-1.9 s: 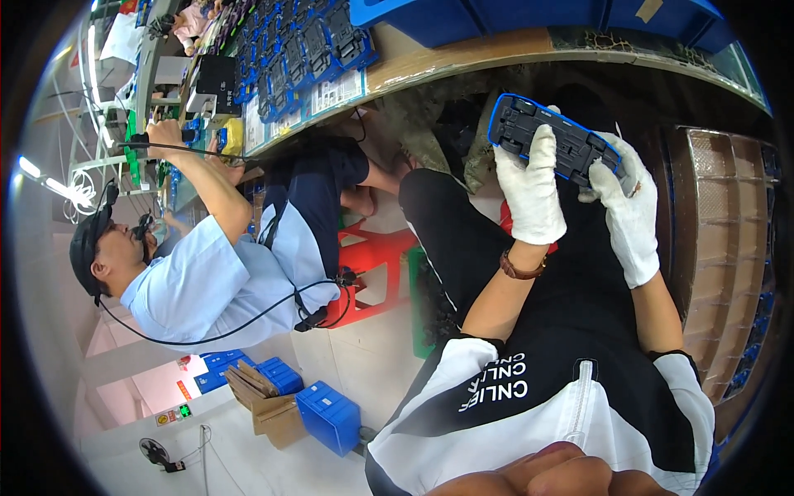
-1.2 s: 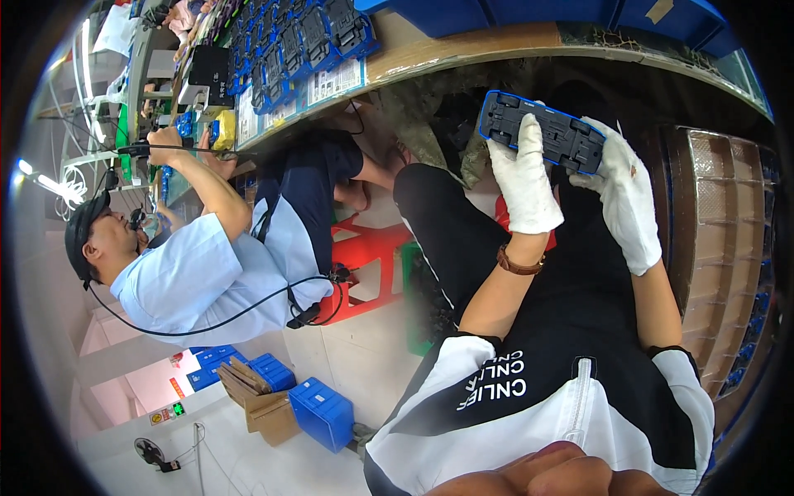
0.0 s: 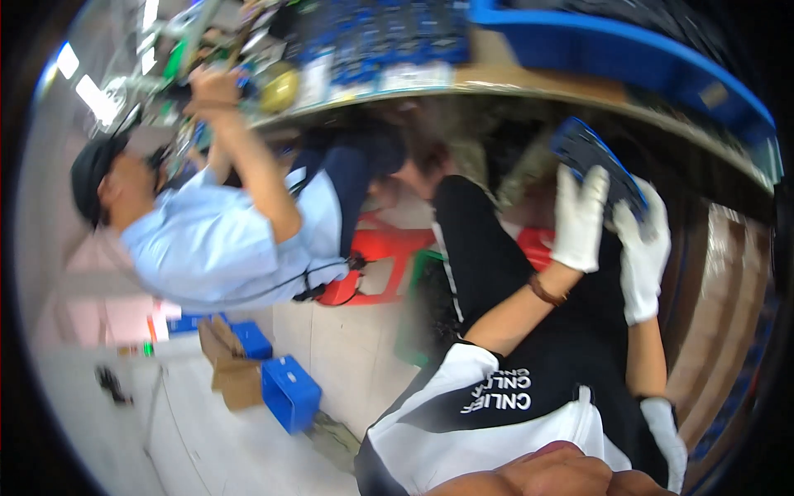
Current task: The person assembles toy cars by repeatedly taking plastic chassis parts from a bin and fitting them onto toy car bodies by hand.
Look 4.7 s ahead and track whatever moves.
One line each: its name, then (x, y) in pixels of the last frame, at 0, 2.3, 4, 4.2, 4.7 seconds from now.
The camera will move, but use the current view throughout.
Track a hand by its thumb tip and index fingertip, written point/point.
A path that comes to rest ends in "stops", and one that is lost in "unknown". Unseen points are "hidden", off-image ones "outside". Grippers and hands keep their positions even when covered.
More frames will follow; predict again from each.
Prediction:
black plastic chassis plate: hidden hidden (647, 164) (640, 169) (628, 155)
left hand: (594, 176)/(580, 155) (693, 165)/(680, 121) (496, 168)/(586, 138) (498, 166)/(578, 137) (512, 163)/(589, 137)

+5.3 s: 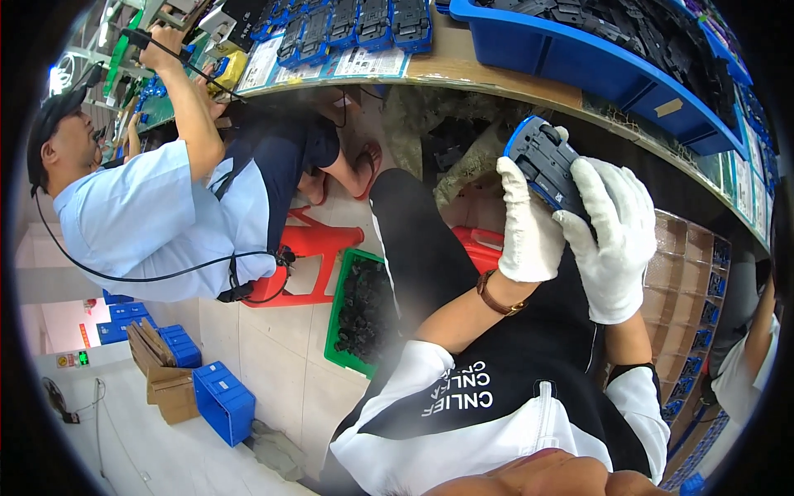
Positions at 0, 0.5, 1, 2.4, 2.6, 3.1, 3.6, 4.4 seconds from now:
blue toy car body: (552, 171) (542, 170) (558, 183) (496, 170) (491, 168) (473, 162) hidden hidden
black plastic chassis plate: (555, 169) (544, 171) (560, 185) (495, 171) (490, 169) (470, 163) hidden hidden
left hand: (492, 164)/(547, 128) (548, 169)/(526, 127) (569, 182)/(545, 144) (505, 177)/(484, 150) (462, 144)/(468, 134) (478, 165)/(465, 148) (291, 85)/(288, 62) (266, 123)/(270, 118)
right hand: (567, 216)/(584, 168) (606, 212)/(603, 170) (590, 220)/(593, 176) (531, 206)/(540, 171) (528, 209)/(534, 172) (521, 200)/(522, 173) (675, 240)/(674, 227) (759, 180)/(770, 178)

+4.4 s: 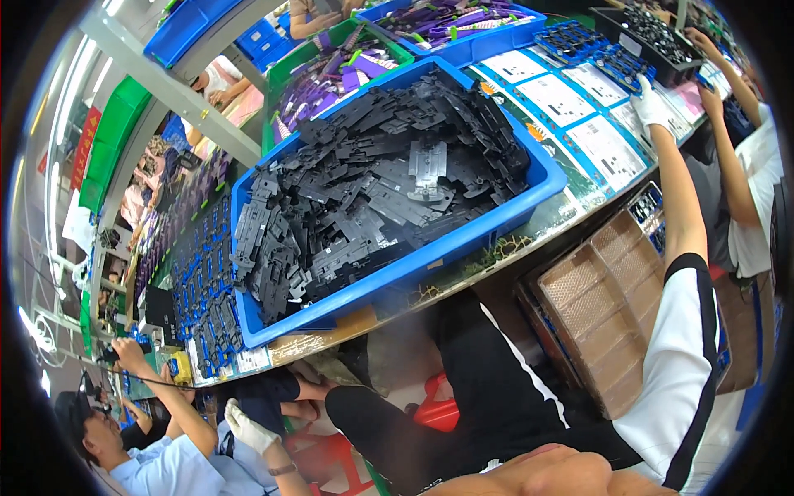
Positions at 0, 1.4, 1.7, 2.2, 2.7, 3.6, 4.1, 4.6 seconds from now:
blue toy car body: (624, 74) (289, 453) (303, 453) (307, 477) outside (312, 472) (315, 456) (327, 449)
black plastic chassis plate: hidden hidden hidden (368, 112) (342, 450) (349, 406) (315, 455) (328, 449)
left hand: (231, 406)/(232, 400) (314, 417)/(331, 376) (321, 406)/(346, 373) (330, 418)/(361, 381) (320, 442)/(368, 389) (325, 418)/(358, 371) (385, 412)/(358, 371) (369, 401)/(348, 369)
right hand: (632, 96)/(638, 77) (455, 162)/(417, 147) (455, 148)/(416, 124) (396, 119)/(396, 66) (408, 378)/(369, 366) (444, 366)/(397, 344) (422, 411)/(376, 400) (413, 418)/(413, 369)

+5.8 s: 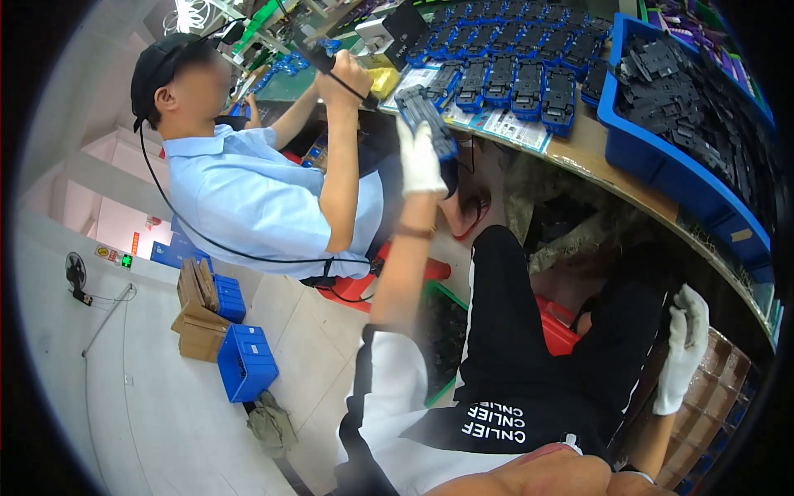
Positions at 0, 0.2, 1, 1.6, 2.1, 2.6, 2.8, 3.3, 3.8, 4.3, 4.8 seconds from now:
blue toy car body: (426, 124) (417, 106) (439, 72) hidden hidden (442, 82) stops
black plastic chassis plate: (424, 122) (417, 104) (439, 70) hidden hidden (442, 78) stops
blue toy car body: hidden hidden hidden hidden hidden (742, 262) (692, 241) (642, 254) (650, 273) (641, 263) (629, 259)
black plastic chassis plate: hidden hidden hidden hidden hidden hidden hidden hidden (751, 208) (643, 260) (629, 261)
left hand: (426, 124)/(412, 109) (417, 110)/(405, 94) (420, 97)/(416, 75) (494, 94)/(476, 75) (588, 138)/(551, 91) (728, 250)/(727, 224) (667, 230)/(679, 210) (608, 240)/(638, 223) (609, 253)/(649, 238) (611, 260)/(643, 236) (623, 242)/(627, 227)
right hand: (680, 313)/(685, 290) (691, 325)/(693, 307) (684, 345)/(687, 332) unknown

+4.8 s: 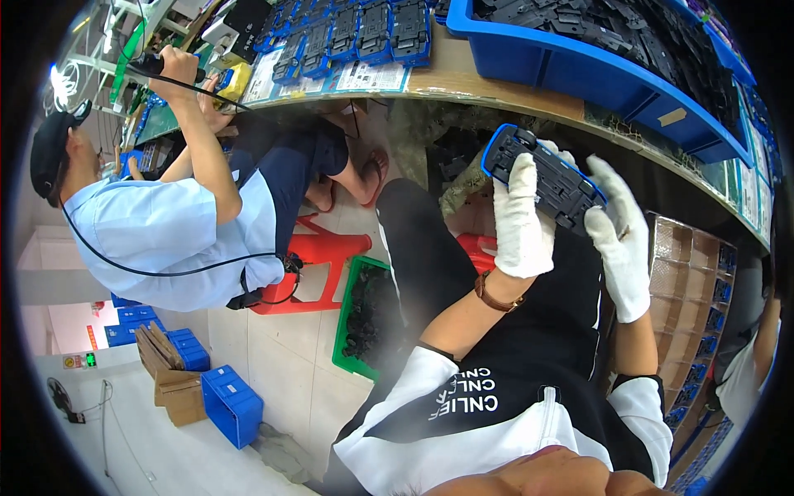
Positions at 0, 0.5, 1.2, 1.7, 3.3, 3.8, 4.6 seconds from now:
blue toy car body: (545, 179) (544, 181) (519, 174) (377, 139) (261, 71) stops
black plastic chassis plate: (546, 180) (546, 182) (519, 174) (365, 137) (262, 68) stops
blue toy car body: hidden hidden hidden hidden hidden (715, 97) (538, 157)
left hand: (529, 161)/(531, 143) (528, 161)/(527, 146) (497, 152)/(489, 137) (371, 140)/(348, 128) (431, 111)/(440, 104) (662, 177)/(646, 112) (474, 147)/(524, 114)
right hand: (590, 209)/(591, 167) (584, 209)/(590, 166) (564, 199)/(557, 168) (520, 194)/(516, 158) unknown

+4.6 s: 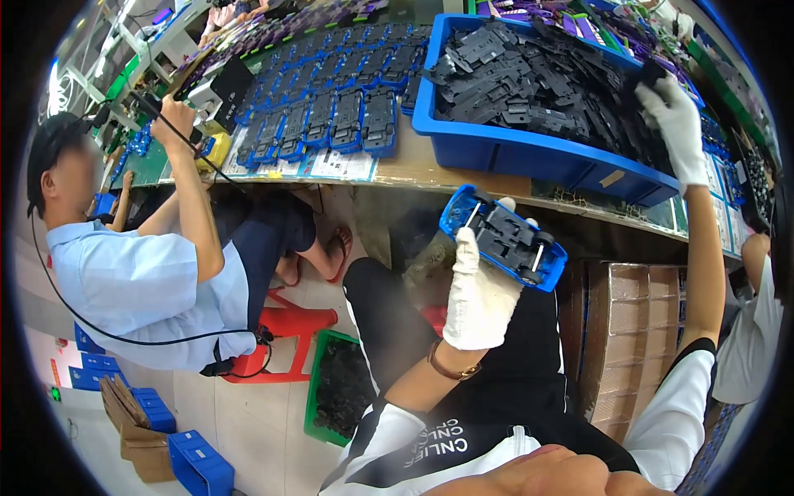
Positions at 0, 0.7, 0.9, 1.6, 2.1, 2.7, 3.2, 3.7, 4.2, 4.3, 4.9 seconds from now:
blue toy car body: (504, 238) (533, 265) (529, 265) (505, 244) (491, 242) (492, 250) (493, 250) (499, 258) (497, 260) (496, 264) (485, 267)
black plastic chassis plate: (648, 87) (552, 221) (574, 193) (508, 242) (494, 245) (494, 251) (495, 250) (501, 258) (499, 257) (499, 260) (488, 264)
left hand: (454, 234)/(492, 202) (487, 248)/(529, 223) (469, 250)/(516, 221) (514, 245)/(508, 224) (484, 231)/(481, 214) (487, 242)/(471, 221) (488, 240)/(477, 224) (499, 249)/(479, 230) (447, 262)/(478, 234) (445, 261)/(478, 235) (440, 273)/(471, 237)
right hand: (635, 92)/(640, 92) (570, 240)/(556, 213) (583, 238)/(584, 203) (530, 287)/(529, 251) (540, 276)/(543, 232) (526, 281)/(526, 242) (509, 280)/(532, 237) (512, 287)/(541, 249) (508, 290)/(524, 251) (514, 291)/(524, 251) (526, 303)/(534, 259)

